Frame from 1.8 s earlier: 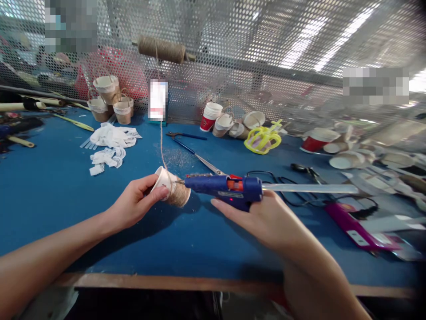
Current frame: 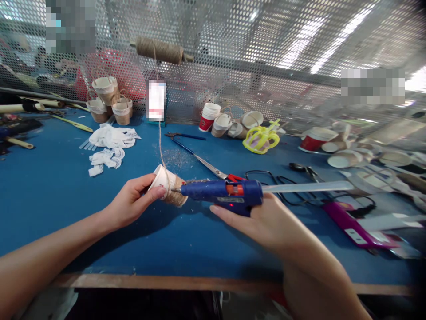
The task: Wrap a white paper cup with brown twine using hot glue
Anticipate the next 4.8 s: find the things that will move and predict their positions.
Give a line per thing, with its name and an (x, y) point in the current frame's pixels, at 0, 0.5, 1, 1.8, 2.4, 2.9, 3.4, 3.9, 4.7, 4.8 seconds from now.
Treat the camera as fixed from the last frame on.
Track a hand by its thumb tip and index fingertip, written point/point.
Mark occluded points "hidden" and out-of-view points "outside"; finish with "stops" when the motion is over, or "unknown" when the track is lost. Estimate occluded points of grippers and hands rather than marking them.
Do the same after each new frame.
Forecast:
white paper cup partly wrapped in twine: (169, 186) (172, 190) (172, 190) (171, 188) (171, 187) (171, 188) (174, 193) (172, 195) (176, 202) (177, 202)
blue hot glue gun: (226, 193) (230, 182) (231, 183) (231, 185) (225, 158) (216, 151) (220, 158) stops
brown twine strand: (160, 145) (160, 145) (160, 145) (160, 145) (160, 145) (160, 145) (160, 145) (177, 122) stops
left hand: (163, 189)/(166, 192) (164, 193)/(160, 203) (163, 192)/(159, 201) (163, 190)/(162, 197) (163, 189)/(161, 197) (166, 185)/(165, 187) (169, 192)/(167, 194) (171, 189)/(166, 192) (171, 200)/(169, 200) (170, 201)/(168, 200)
right hand: (214, 203)/(216, 207) (215, 194)/(222, 202) (216, 195)/(224, 203) (213, 198)/(226, 207) (215, 171)/(222, 174) (217, 153)/(219, 153) unknown

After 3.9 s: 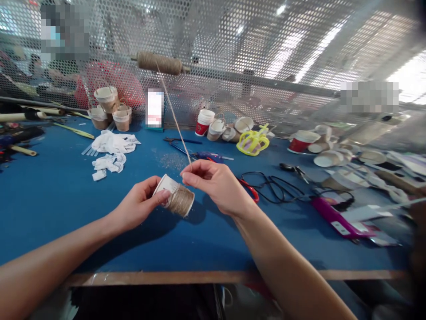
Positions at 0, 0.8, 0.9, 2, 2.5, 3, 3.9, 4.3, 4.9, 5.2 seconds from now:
white paper cup partly wrapped in twine: (175, 196) (179, 201) (179, 201) (178, 196) (174, 197) (173, 195) (189, 253) (187, 229) (173, 192) (176, 191)
brown twine strand: (178, 129) (180, 129) (181, 129) (172, 136) (169, 142) (164, 130) (163, 164) (158, 160) (161, 150) (161, 150)
left hand: (174, 190)/(169, 193) (174, 200)/(172, 200) (174, 200)/(172, 201) (169, 205)/(170, 204) (173, 196)/(176, 192) (177, 194)/(179, 190) (184, 255)/(200, 245) (181, 234)/(195, 220) (173, 199)/(175, 184) (177, 209)/(180, 188)
right hand: (182, 176)/(183, 175) (184, 174)/(186, 175) (184, 175)/(186, 175) (180, 175)/(180, 182) (175, 183)/(175, 181) (164, 129)/(168, 143) (182, 207)/(169, 212) (182, 190)/(172, 186) (185, 192)/(179, 177) (187, 181)/(180, 185)

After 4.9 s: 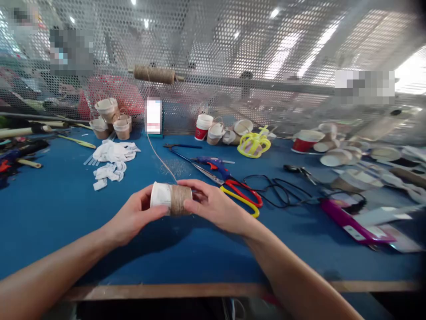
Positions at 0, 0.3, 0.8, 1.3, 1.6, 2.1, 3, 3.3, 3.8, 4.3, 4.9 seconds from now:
white paper cup partly wrapped in twine: (171, 199) (174, 198) (172, 201) (170, 199) (166, 203) (166, 200) (172, 198) (170, 194) (165, 190) stops
blue hot glue gun: (214, 164) (214, 164) (214, 164) (214, 164) (214, 164) (214, 164) (218, 158) (219, 161) (215, 189) (212, 196) (211, 198)
left hand: (170, 206)/(173, 191) (175, 217)/(178, 195) (175, 218)/(177, 203) (173, 214)/(177, 196) (166, 192)/(171, 193) (165, 192)/(169, 192) (169, 200)/(175, 190) (169, 203)/(176, 194) (164, 195)/(169, 191) (166, 195)/(173, 190) (165, 195)/(172, 193)
right hand: (182, 199)/(177, 184) (185, 188)/(178, 192) (183, 184)/(172, 198) (180, 197)/(177, 187) (177, 211)/(173, 190) (178, 209)/(173, 190) (212, 161)/(213, 162) (208, 175)/(210, 179) (203, 200)/(215, 206) (205, 205)/(206, 207) (206, 205)/(208, 211)

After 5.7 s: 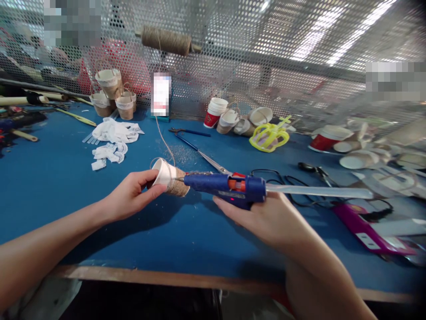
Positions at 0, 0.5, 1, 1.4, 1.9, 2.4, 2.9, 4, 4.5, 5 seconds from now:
white paper cup partly wrapped in twine: (170, 178) (171, 178) (174, 180) (174, 180) (171, 179) (175, 180) (175, 180) (178, 181) (177, 185) (182, 193)
blue hot glue gun: (230, 188) (232, 188) (234, 184) (233, 185) (227, 192) (238, 183) (238, 184) (236, 169) (231, 146) (231, 156)
left hand: (166, 186)/(174, 183) (166, 188)/(173, 185) (166, 189)/(170, 192) (168, 187)/(172, 186) (169, 184)/(179, 179) (166, 188)/(168, 191) (166, 187)/(168, 191) (166, 191)/(167, 196) (168, 190)/(166, 196) (171, 204)/(174, 208)
right hand: (219, 193)/(220, 205) (220, 192)/(224, 203) (220, 191)/(233, 208) (220, 192)/(226, 203) (216, 197)/(219, 205) (223, 190)/(232, 201) (222, 193)/(237, 207) (219, 184)/(230, 191) (228, 148)/(228, 152) (193, 150)/(188, 169)

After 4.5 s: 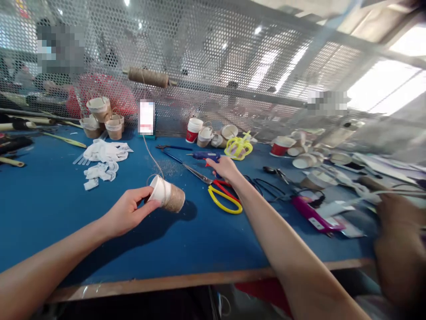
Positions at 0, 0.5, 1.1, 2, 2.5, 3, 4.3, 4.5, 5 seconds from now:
white paper cup partly wrapped in twine: (166, 195) (171, 201) (174, 209) (174, 211) (175, 213) (175, 211) (163, 194) (163, 195) (164, 191)
blue hot glue gun: (209, 158) (207, 167) stops
brown twine strand: (152, 156) (152, 156) (170, 155) (171, 161) (164, 167) (159, 171) (152, 157) stops
left hand: (159, 200)/(158, 206) (163, 212)/(165, 216) (166, 211)/(169, 212) (166, 215)/(169, 215) (164, 219)/(168, 221) (164, 218)/(168, 218) (160, 193)/(164, 189) stops
right hand: (207, 160)/(208, 164) (178, 164)/(175, 181) (186, 171)/(187, 174) (183, 175)/(185, 178) (177, 182)/(178, 186) (171, 187)/(172, 192) (169, 195)/(168, 183) (170, 192)/(167, 186) (171, 193)/(169, 183)

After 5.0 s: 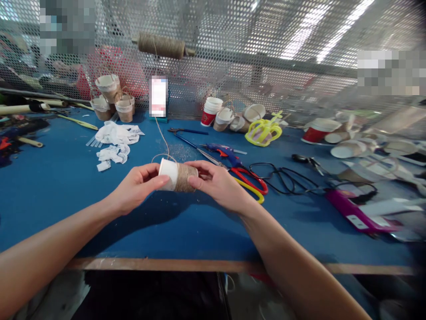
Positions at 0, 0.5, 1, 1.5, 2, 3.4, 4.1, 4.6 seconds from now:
blue hot glue gun: (226, 153) (226, 153) (226, 153) (229, 133) (232, 160) (227, 172) (227, 176) (230, 172)
left hand: (171, 177)/(174, 176) (172, 189)/(178, 179) (172, 192)/(180, 185) (172, 189)/(178, 182) (170, 184)/(173, 184) (170, 183)/(176, 181) (171, 183)/(178, 179) (170, 184)/(173, 187)
right hand: (185, 178)/(183, 167) (182, 183)/(181, 164) (228, 142)/(229, 148) (224, 148)/(222, 147) (216, 177)/(232, 188) (219, 184)/(225, 192) stops

